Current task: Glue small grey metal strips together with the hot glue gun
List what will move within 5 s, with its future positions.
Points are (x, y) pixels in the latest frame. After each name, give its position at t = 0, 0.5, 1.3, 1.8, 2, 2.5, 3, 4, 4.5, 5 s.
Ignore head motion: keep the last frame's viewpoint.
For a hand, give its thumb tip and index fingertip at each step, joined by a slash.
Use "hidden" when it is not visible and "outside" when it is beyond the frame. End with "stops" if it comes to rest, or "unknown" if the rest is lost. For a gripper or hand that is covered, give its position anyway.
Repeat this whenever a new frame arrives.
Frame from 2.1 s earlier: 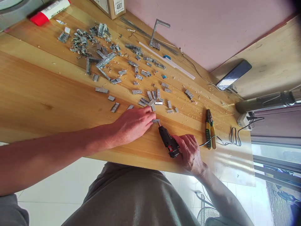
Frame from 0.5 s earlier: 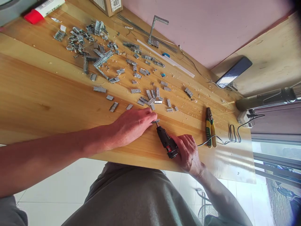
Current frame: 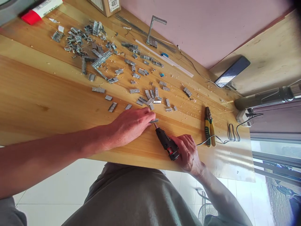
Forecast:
black hot glue gun: (167, 144) (170, 140) (171, 139) (171, 139) (172, 138) (173, 137) (174, 137) (171, 138) (170, 136) (167, 137)
right hand: (173, 147)/(169, 138) (175, 143)/(170, 138) (175, 143)/(170, 136) (175, 143)/(172, 137) (175, 142)/(172, 136) (175, 142)/(174, 136) (176, 141)/(174, 136) (176, 142)/(171, 134) (175, 141)/(171, 133) (172, 141)/(168, 134)

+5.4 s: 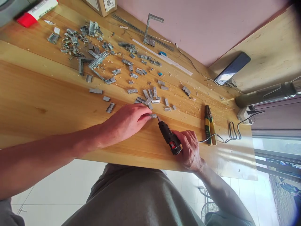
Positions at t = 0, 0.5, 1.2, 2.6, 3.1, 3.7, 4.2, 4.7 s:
left hand: (149, 116)/(152, 117) (155, 115)/(154, 115) (156, 116)/(154, 115) (149, 118)/(152, 118) (148, 119)/(153, 119) (144, 119)/(152, 118) (149, 119)/(153, 119) (150, 118)/(153, 118)

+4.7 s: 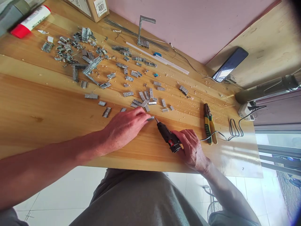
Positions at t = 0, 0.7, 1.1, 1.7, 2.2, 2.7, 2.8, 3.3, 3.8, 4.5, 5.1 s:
black hot glue gun: (169, 137) (170, 137) (170, 136) (170, 137) (170, 137) (171, 137) (171, 136) (209, 112) (213, 104) (210, 106) (216, 112)
left hand: (147, 120)/(150, 120) (148, 118)/(151, 118) (148, 118)/(150, 117) (150, 117)/(149, 116) (149, 117)/(149, 117) (150, 117)/(150, 116) (150, 116)/(150, 116) (152, 120)/(151, 121) (152, 124)/(152, 125) (151, 124)/(150, 125) (153, 118)/(151, 116)
right hand: (175, 141)/(170, 132) (176, 141)/(171, 133) (176, 140)/(172, 132) (176, 141)/(171, 132) (176, 141)/(171, 132) (177, 141)/(171, 132) (177, 141)/(172, 132) (202, 119)/(200, 121) (211, 107)/(207, 113) (208, 109)/(206, 118) (207, 120)/(206, 119)

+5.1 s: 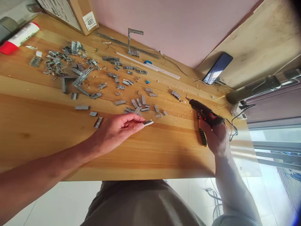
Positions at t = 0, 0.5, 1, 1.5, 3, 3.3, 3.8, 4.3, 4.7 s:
black hot glue gun: (207, 114) (165, 141) (173, 131) (170, 117) (178, 119) (182, 119) (179, 117) (176, 117) (174, 121)
bunch of loose grey metal strips: (138, 107) (138, 107) (138, 107) (138, 107) (144, 105) (140, 101) (132, 96) (131, 84) (126, 83)
left hand: (145, 125)/(143, 123) (146, 123)/(145, 121) (140, 124)/(142, 127) (140, 121)/(141, 122) (156, 108)/(159, 101) (161, 113)/(162, 114) (144, 89)/(146, 89) (130, 93)/(132, 95) (141, 118)/(141, 117)
right hand: (198, 122)/(198, 121) (171, 142)/(166, 132) (176, 135)/(171, 126) (173, 124)/(170, 115) (178, 126)/(178, 116) (180, 125)/(181, 116) (179, 124)/(178, 116) (175, 125)/(174, 117) (173, 128)/(173, 118)

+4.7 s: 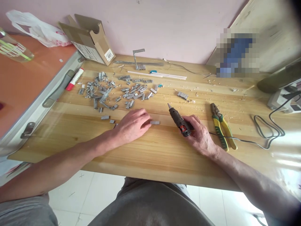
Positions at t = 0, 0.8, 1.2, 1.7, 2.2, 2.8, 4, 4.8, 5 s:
black hot glue gun: (181, 122) (175, 128) (170, 134) (166, 135) (165, 136) (164, 136) (165, 136) stops
right hand: (181, 130)/(179, 120) (179, 132)/(174, 122) (176, 136)/(168, 127) (174, 136)/(164, 127) (173, 137)/(165, 128) (173, 138)/(167, 130) (175, 138)/(167, 131) stops

